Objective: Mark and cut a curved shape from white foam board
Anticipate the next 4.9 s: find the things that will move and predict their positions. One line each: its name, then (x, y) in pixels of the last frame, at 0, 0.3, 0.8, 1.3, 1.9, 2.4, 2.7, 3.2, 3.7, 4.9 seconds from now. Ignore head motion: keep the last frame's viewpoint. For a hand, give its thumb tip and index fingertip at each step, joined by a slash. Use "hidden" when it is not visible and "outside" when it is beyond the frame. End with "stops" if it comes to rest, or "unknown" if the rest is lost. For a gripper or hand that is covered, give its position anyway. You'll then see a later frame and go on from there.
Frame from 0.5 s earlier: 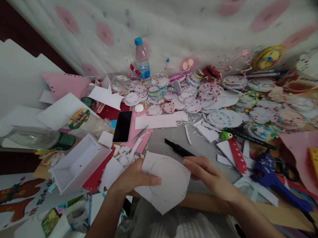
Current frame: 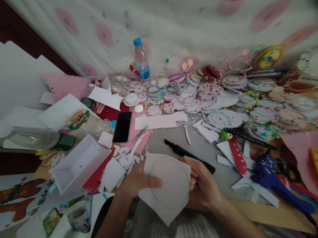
white foam board with drawn circle: (166, 186) (160, 180) (150, 172) (168, 178) (175, 158) (167, 167) (155, 158) (167, 164) (167, 164) (164, 162)
black utility knife: (190, 156) (190, 156) (190, 156) (190, 156) (190, 156) (190, 156) (185, 153) (206, 163) (202, 189) (194, 182)
right hand: (184, 158)/(192, 175) (239, 143)/(230, 166) (166, 163)/(161, 166) (181, 165)/(173, 161) (185, 166)/(182, 169) (184, 181)/(177, 174) (188, 160)/(188, 152) (207, 169)/(201, 161) (202, 200)/(198, 187) (197, 194)/(194, 189)

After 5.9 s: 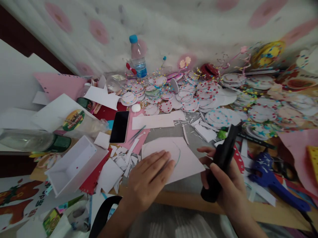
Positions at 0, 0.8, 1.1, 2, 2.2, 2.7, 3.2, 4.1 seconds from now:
white foam board with drawn circle: (171, 159) (172, 164) (167, 171) (172, 167) stops
black utility knife: (222, 162) (203, 179) (206, 187) (199, 188) (199, 188) (197, 182) (195, 181) (191, 177)
left hand: (164, 171)/(176, 163) (161, 173)/(166, 176) (167, 178)/(170, 174) (161, 175)/(170, 162) (161, 175)/(171, 162) (161, 173)/(171, 161) stops
right hand: (209, 162)/(207, 156) (200, 188)/(195, 175) (201, 192)/(200, 186) (197, 196)/(196, 190) (197, 194)/(196, 191) (195, 191)/(196, 191) (195, 187)/(195, 188) (190, 182)/(190, 181)

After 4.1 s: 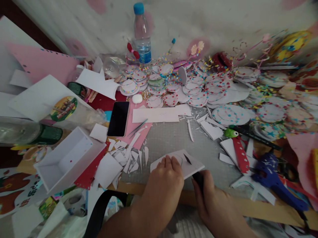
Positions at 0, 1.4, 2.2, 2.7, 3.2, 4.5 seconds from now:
white foam board with drawn circle: (178, 164) (178, 163) (181, 158) (164, 174) (173, 195) (171, 190)
black utility knife: (197, 177) (194, 176) (213, 181) (203, 161) (196, 154) (196, 154)
left hand: (166, 172)/(174, 159) (166, 173)/(174, 159) (167, 170)/(174, 163) (163, 166)/(156, 166) (169, 173)/(168, 172) (163, 198)/(176, 180)
right hand: (196, 181)/(194, 180) (193, 177)/(189, 173) (210, 188)/(209, 186) (203, 163)/(203, 159) (194, 170)/(189, 179) (211, 184)/(205, 191)

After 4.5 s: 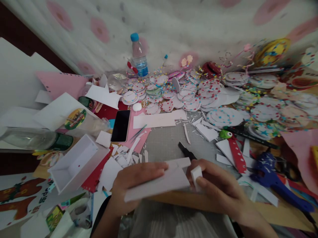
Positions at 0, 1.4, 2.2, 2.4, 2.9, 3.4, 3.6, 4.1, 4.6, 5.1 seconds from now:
white foam board with drawn circle: (160, 180) (166, 172) (172, 172) (172, 176) (172, 180) (174, 181) (175, 180) (176, 179) stops
black utility knife: (187, 152) (193, 160) (201, 178) (199, 179) (197, 184) (196, 185) (196, 186) (195, 185) (193, 185) (191, 185)
small white foam strip: (197, 177) (185, 145) stops
left hand: (153, 188)/(164, 173) (157, 176)/(169, 163) (163, 174)/(171, 166) (165, 182)/(171, 167) (163, 183)/(169, 170) (165, 181)/(171, 171) (165, 180)/(171, 170) (165, 180)/(172, 170) stops
right hand: (196, 177)/(193, 185) (191, 162)/(186, 155) (193, 178)/(192, 172) (196, 185)/(192, 177) (195, 191)/(189, 176) (193, 191)/(188, 179) (196, 190)/(189, 179) (194, 188)/(190, 182) (191, 185)/(189, 182) (190, 185)/(188, 180)

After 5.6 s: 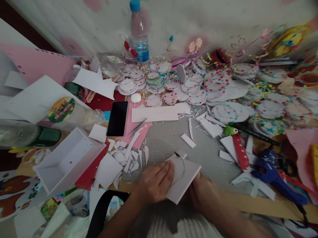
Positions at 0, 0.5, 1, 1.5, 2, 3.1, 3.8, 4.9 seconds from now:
white foam board with drawn circle: (180, 177) (178, 179) (175, 180) (151, 157) (161, 166) hidden (70, 179) (105, 164)
black utility knife: (190, 185) (189, 185) (190, 180) (200, 171) (204, 168) (199, 163) (199, 163) (153, 162)
left hand: (171, 181)/(176, 166) (166, 181)/(174, 167) (167, 186)/(175, 170) (151, 152)/(147, 146) (160, 163)/(154, 150) unknown
right hand: (191, 181)/(186, 178) (191, 181)/(184, 175) (189, 178)/(185, 176) (196, 173)/(194, 164) (196, 173)/(193, 160) (210, 186)/(210, 194) (161, 169)/(156, 157) (154, 150)/(153, 150)

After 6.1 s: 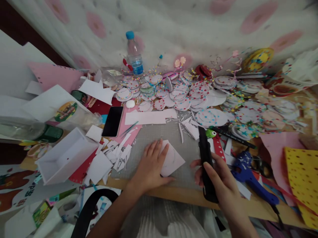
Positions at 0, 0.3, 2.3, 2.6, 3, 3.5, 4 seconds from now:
white foam board with drawn circle: (170, 159) (167, 158) (162, 154) stops
black utility knife: (207, 165) (208, 167) (205, 165) (197, 178) (185, 175) (184, 174) (182, 182)
left hand: (171, 179)/(168, 144) (163, 172)/(165, 140) (171, 174)/(161, 144) (158, 168)/(162, 143) (163, 167)/(163, 143) unknown
right hand: (206, 163)/(203, 154) (206, 165)/(206, 159) (195, 153)/(193, 144) (185, 161)/(185, 154) (177, 162)/(172, 151) (178, 162)/(168, 153) (177, 166)/(168, 156)

